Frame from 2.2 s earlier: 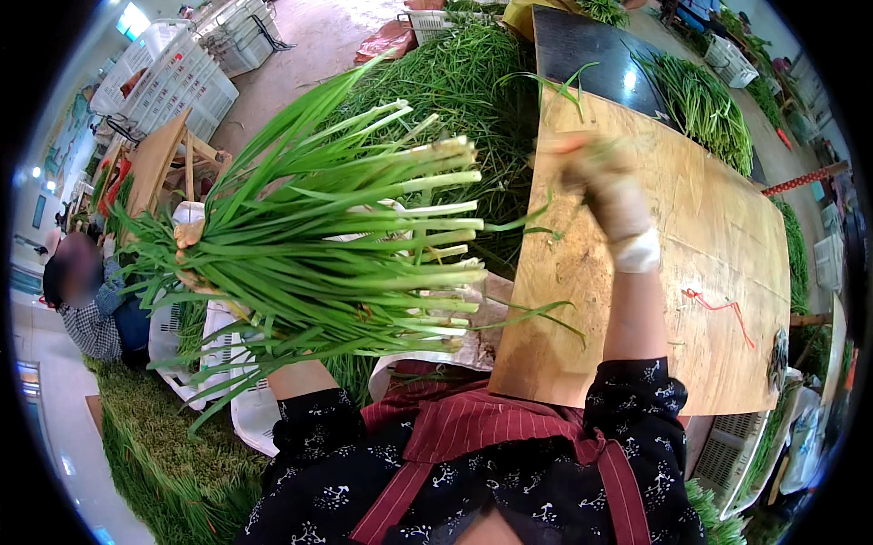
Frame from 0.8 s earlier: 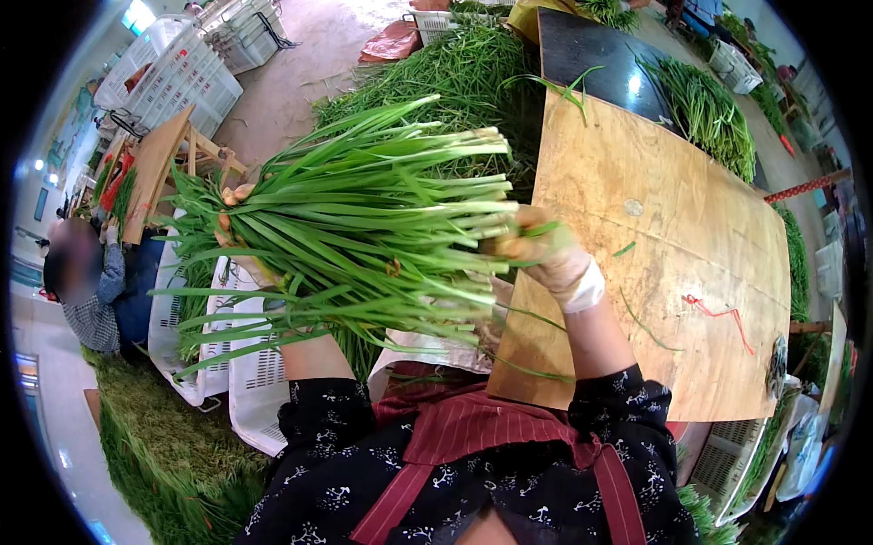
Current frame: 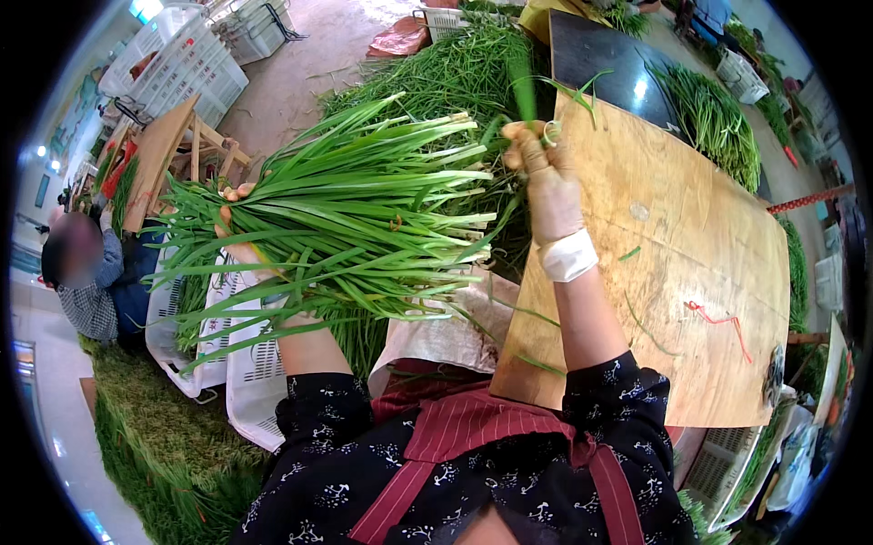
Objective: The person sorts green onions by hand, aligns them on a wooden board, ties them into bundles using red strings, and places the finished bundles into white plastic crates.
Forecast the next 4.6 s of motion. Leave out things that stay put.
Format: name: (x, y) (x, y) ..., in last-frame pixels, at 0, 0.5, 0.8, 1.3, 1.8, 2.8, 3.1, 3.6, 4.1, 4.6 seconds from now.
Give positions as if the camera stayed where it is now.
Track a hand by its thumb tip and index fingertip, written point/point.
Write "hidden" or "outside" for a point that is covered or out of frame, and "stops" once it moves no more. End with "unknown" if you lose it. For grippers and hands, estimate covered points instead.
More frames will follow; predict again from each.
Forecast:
bunch of green onions: (341, 215) (344, 218) (347, 224) (329, 223) (324, 210) (313, 173) (341, 192) (370, 227) (355, 216) (353, 217)
left hand: (220, 212)/(231, 200) (229, 204)/(239, 195) (227, 204)/(237, 197) (210, 221)/(218, 210) (220, 212)/(226, 202) (263, 146)/(276, 132) (237, 206)/(249, 188) (255, 209)/(272, 194) (246, 221)/(258, 203) (246, 223)/(262, 206)
right hand: (506, 137)/(494, 136) (440, 205)/(441, 188) (476, 216)/(476, 194) (581, 241)/(582, 228) (549, 257)/(547, 210) (353, 171)/(323, 99) (479, 197)/(510, 153) (434, 261)/(430, 237) (661, 185)/(645, 181) (444, 237)/(437, 226)

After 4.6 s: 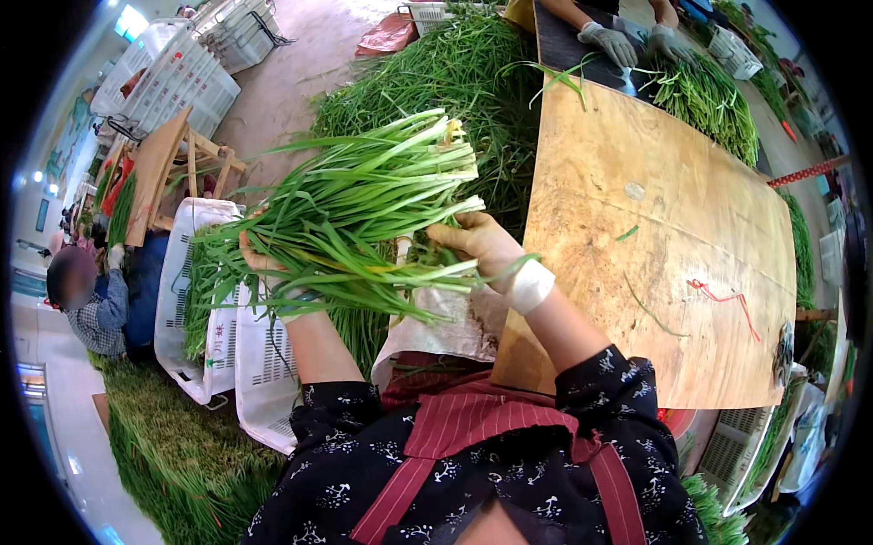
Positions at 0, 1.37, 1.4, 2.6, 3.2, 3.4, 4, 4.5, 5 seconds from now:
bunch of green onions: (348, 215) (334, 229) (333, 229) (331, 225) (335, 218) (336, 203) (326, 175) (332, 189) (335, 183)
left hand: (244, 229)/(258, 211) (236, 244)/(250, 220) (236, 244)/(250, 220) (234, 236)/(246, 215) (233, 226)/(247, 203) (235, 210)/(250, 189) (218, 203)/(235, 175) (218, 205)/(236, 177) (218, 213)/(233, 186)
right hand: (435, 229)/(429, 218) (532, 188)/(513, 192) (508, 199)/(494, 199) (454, 273)/(451, 241) (433, 241)/(432, 229) (430, 221)/(423, 217) (422, 242)/(438, 238) (466, 315)/(455, 315) (483, 220)/(482, 187)

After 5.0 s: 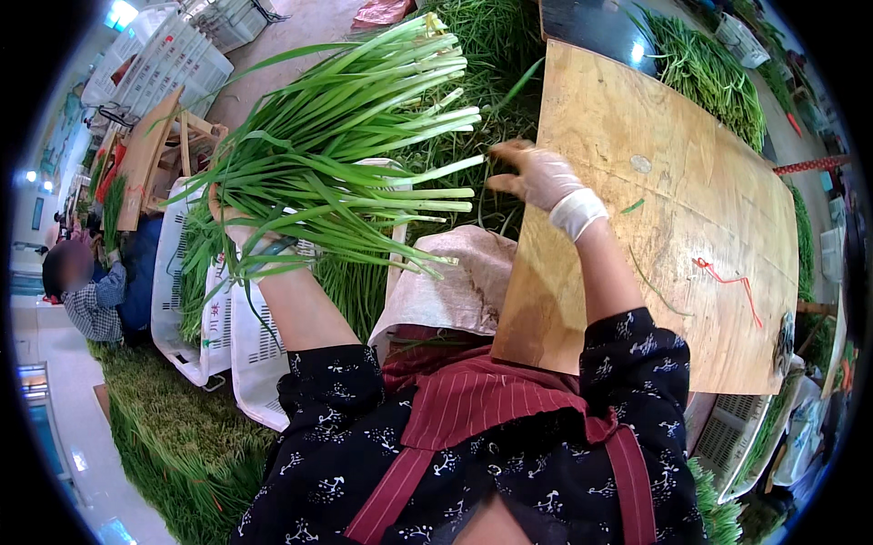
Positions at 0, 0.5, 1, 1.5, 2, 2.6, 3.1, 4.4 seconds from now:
bunch of green onions: (327, 153) (327, 167) (340, 170) (334, 179) (329, 191) (330, 187) (324, 193) (305, 221)
left hand: (207, 189)/(222, 161) (206, 197)/(222, 172) (209, 193)/(225, 166) (210, 208)/(218, 188) (205, 213)/(214, 191) (203, 224)/(210, 196) (203, 236)/(206, 209) (185, 226)/(187, 208)
right hand: (481, 187)/(481, 153) (465, 283)/(452, 281) (437, 155)/(440, 139) (541, 134)/(537, 118) (435, 140)/(425, 131) (488, 98)/(467, 105) (460, 166)/(438, 130) (614, 154)/(600, 129)

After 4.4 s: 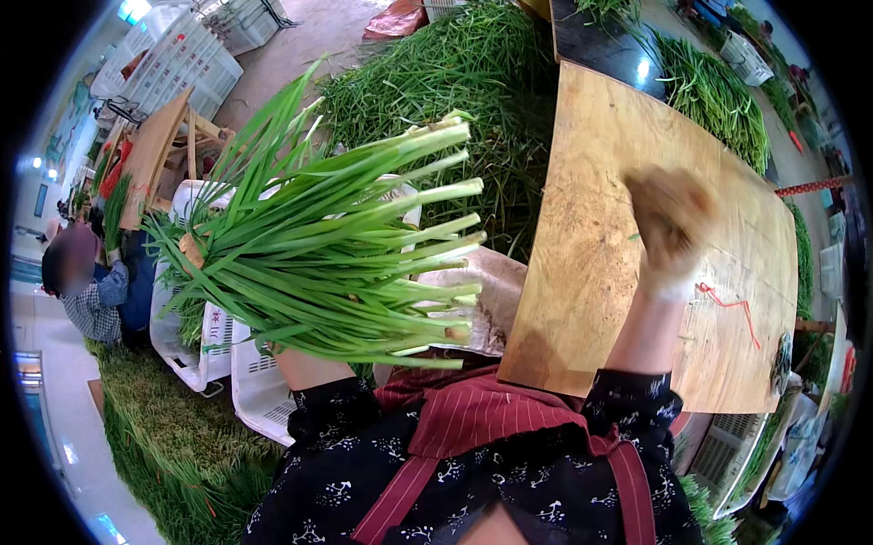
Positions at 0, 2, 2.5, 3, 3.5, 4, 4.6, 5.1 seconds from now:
bunch of green onions: (316, 234) (327, 251) (322, 239) (334, 237) (344, 216) (344, 214) (356, 213) (317, 230)
left hand: (193, 232)/(196, 213) (195, 232)/(197, 221) (199, 238)/(202, 231) (207, 237)/(209, 231) (207, 221)/(210, 217) (215, 214)/(219, 201) (209, 217)/(215, 209) (184, 251)/(190, 241)
right hand: (634, 189)/(620, 162) (528, 149)/(529, 120) (548, 145)/(537, 144) (457, 186)/(439, 175) (538, 108)/(520, 97) (550, 219)/(565, 188) (516, 151)/(515, 134) (620, 133)/(626, 124)

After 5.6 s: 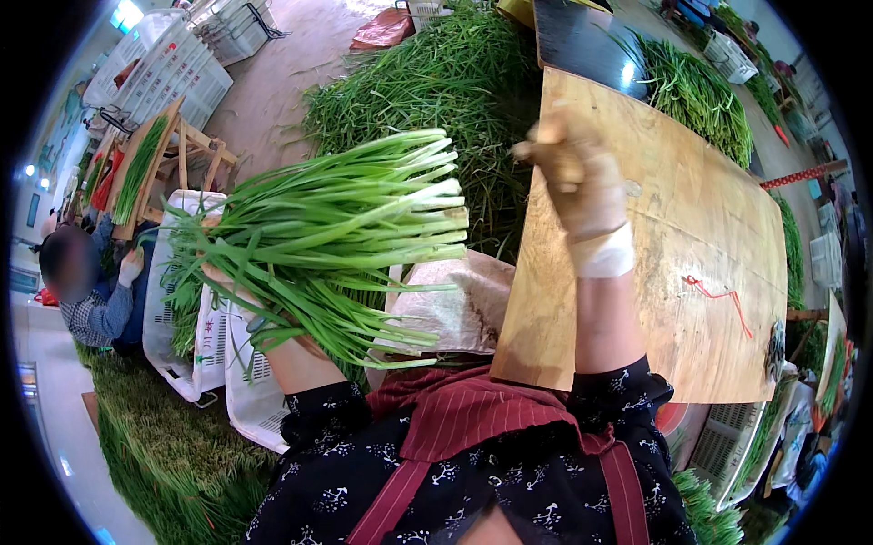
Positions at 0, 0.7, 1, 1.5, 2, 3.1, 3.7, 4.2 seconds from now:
bunch of green onions: (327, 243) (346, 224) (347, 230) (365, 240) (365, 234) (363, 215) (353, 207) (361, 212)
left hand: (202, 241)/(203, 228) (230, 216)/(242, 205) (239, 222)/(257, 204) (254, 210)/(270, 188) (243, 246)/(262, 222) (249, 222)/(267, 201) (243, 220)/(264, 198) (251, 219)/(266, 197)
right hand: (534, 123)/(517, 146) (467, 82)/(447, 90) (449, 144)/(433, 152) (485, 74)/(467, 92) (566, 79)/(545, 73) (622, 187)/(593, 190) (431, 193)/(440, 179) (523, 158)/(509, 154)

